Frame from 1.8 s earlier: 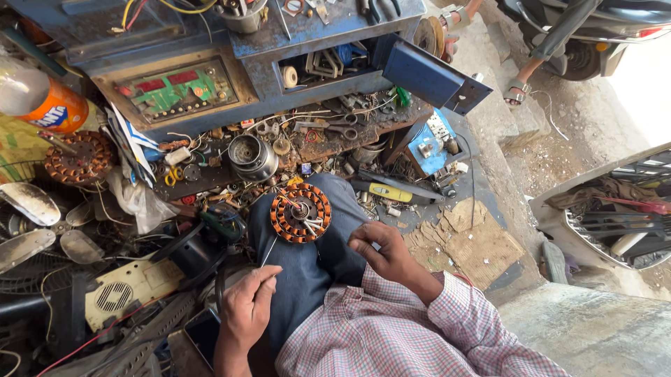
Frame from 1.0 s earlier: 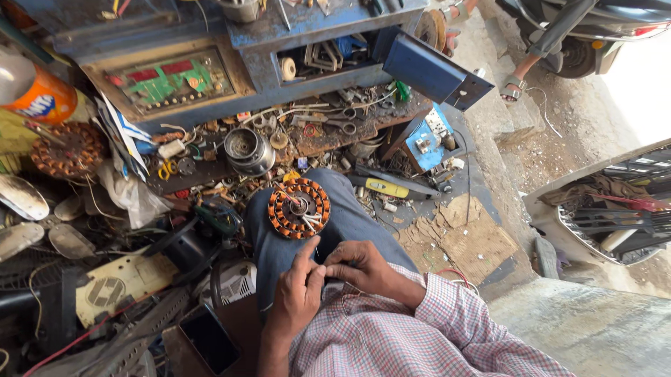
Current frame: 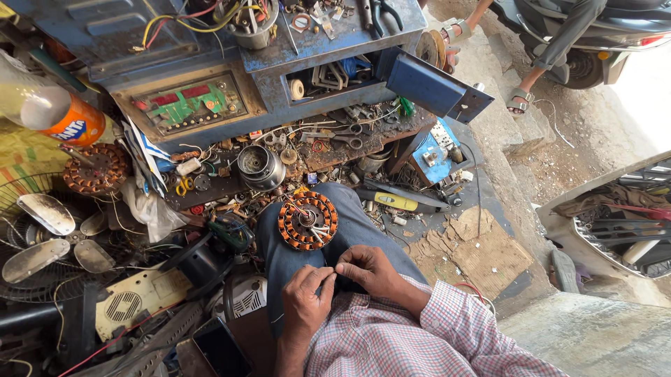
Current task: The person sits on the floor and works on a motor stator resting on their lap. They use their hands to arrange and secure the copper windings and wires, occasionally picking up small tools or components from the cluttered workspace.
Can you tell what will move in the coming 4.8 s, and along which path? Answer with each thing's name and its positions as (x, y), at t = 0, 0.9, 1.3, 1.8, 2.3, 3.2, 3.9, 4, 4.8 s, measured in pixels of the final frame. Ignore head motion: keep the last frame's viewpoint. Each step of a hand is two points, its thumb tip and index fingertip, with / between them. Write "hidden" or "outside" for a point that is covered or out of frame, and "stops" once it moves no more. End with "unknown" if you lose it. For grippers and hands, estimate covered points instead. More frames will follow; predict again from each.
thin white binding thread: hidden hidden hidden (304, 240) (312, 233) (324, 225) (325, 226) (325, 225) (320, 228)
left hand: (332, 275)/(328, 270) (330, 269)/(328, 265) (326, 270)/(322, 271) (298, 247)/(292, 245) (307, 238)/(306, 240) (298, 255)/(290, 241) (300, 253)/(305, 240) (300, 246)/(305, 235) (298, 248)/(304, 234)
right hand: (339, 268)/(341, 269) (340, 263)/(341, 264) (347, 257)/(348, 263) (363, 256)/(361, 256) (343, 227)/(344, 219) (352, 209)/(353, 204) (358, 213)/(348, 212) (357, 212)/(347, 212) (344, 216)/(324, 218)

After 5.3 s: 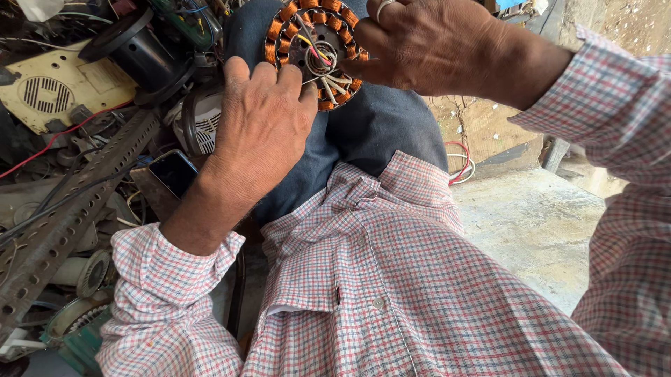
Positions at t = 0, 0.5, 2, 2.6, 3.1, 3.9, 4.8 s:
thin white binding thread: (324, 76) (327, 73) (330, 88) (349, 95) (341, 100) (337, 101) (330, 88)
left hand: (301, 103)/(299, 93) (291, 94)/(312, 63) (296, 127)/(294, 106) (335, 111)/(340, 87) (330, 101)/(337, 78) (329, 101)/(328, 95) (328, 91)/(335, 82)
right hand: (387, 50)/(350, 59) (393, 44)/(334, 57) (398, 69)/(392, 74) (351, 107)/(345, 101) (357, 103)/(351, 98) (349, 102)/(341, 88) (337, 109)/(330, 98)

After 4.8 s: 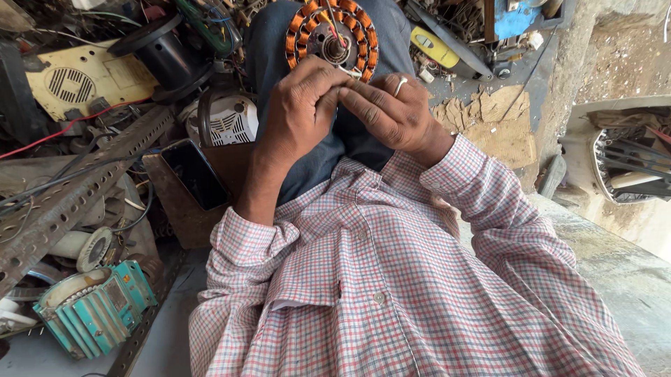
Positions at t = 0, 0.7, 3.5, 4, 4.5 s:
left hand: (340, 84)/(347, 76) (298, 97)/(295, 92) (296, 101)/(268, 70) (295, 102)/(269, 72) (286, 107)/(266, 85)
right hand: (347, 101)/(342, 88) (379, 60)/(379, 51) unknown

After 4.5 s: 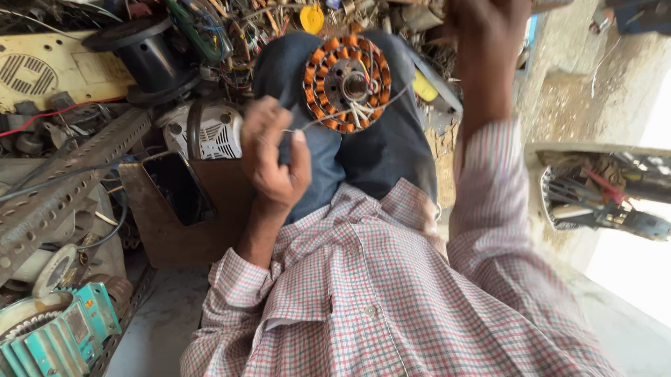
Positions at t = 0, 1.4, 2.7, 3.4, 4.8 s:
small yellowish folded scrap: hidden (351, 164) (353, 155) (343, 115) hidden
left hand: (297, 130)/(283, 109) (344, 160)/(347, 150) (356, 179)/(363, 165) (340, 125)/(341, 117) (341, 113)/(345, 91)
right hand: outside (361, 168)/(356, 157) (363, 157)/(357, 144) (384, 131)/(394, 109) (342, 132)/(349, 96)

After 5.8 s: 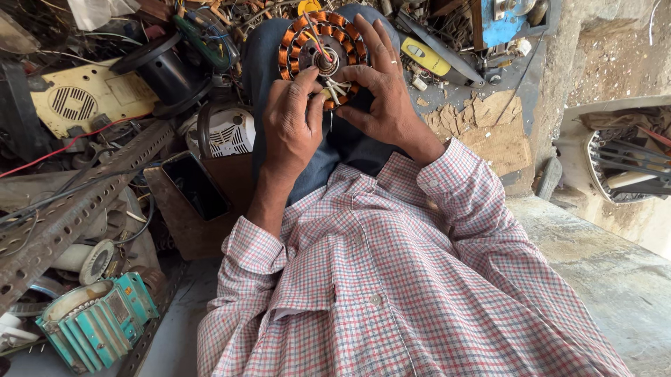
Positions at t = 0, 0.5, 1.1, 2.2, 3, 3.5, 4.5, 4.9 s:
small yellowish folded scrap: hidden hidden hidden (313, 103) hidden hidden (414, 79) (407, 67)
left hand: (324, 93)/(316, 66) (326, 90)/(318, 67) (324, 89)/(312, 63) (316, 110)/(290, 81) (341, 98)/(314, 62) (332, 93)/(309, 54) (291, 107)/(269, 82) (304, 104)/(299, 99)
right hand: (337, 115)/(337, 81) (341, 116)/(335, 83) (346, 113)/(335, 83) (333, 80)/(329, 67) (359, 87)/(345, 78) (352, 94)/(338, 79) (381, 78)/(382, 51) (380, 63)/(387, 57)

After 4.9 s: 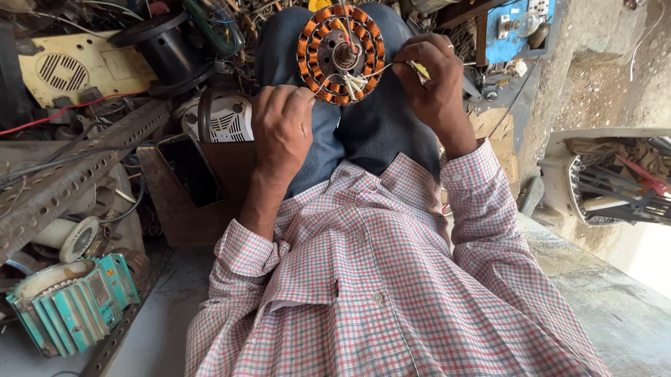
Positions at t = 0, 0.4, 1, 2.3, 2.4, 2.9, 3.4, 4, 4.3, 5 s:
small yellowish folded scrap: (420, 71) (436, 76) hidden hidden hidden hidden hidden hidden hidden hidden
left hand: (314, 97)/(310, 90) (308, 115)/(305, 113) (293, 97)/(295, 89) (312, 92)/(299, 70) (315, 91)/(302, 69) (317, 89)/(306, 71) (312, 93)/(299, 71) stops
right hand: (394, 65)/(402, 59) (406, 63)/(411, 63) (405, 55)/(412, 60) (352, 81)/(358, 72) (354, 79)/(359, 70) (353, 77)/(355, 69) (348, 103)/(355, 80) (389, 86)/(397, 75) (388, 77)/(391, 73) (380, 62)/(383, 60)

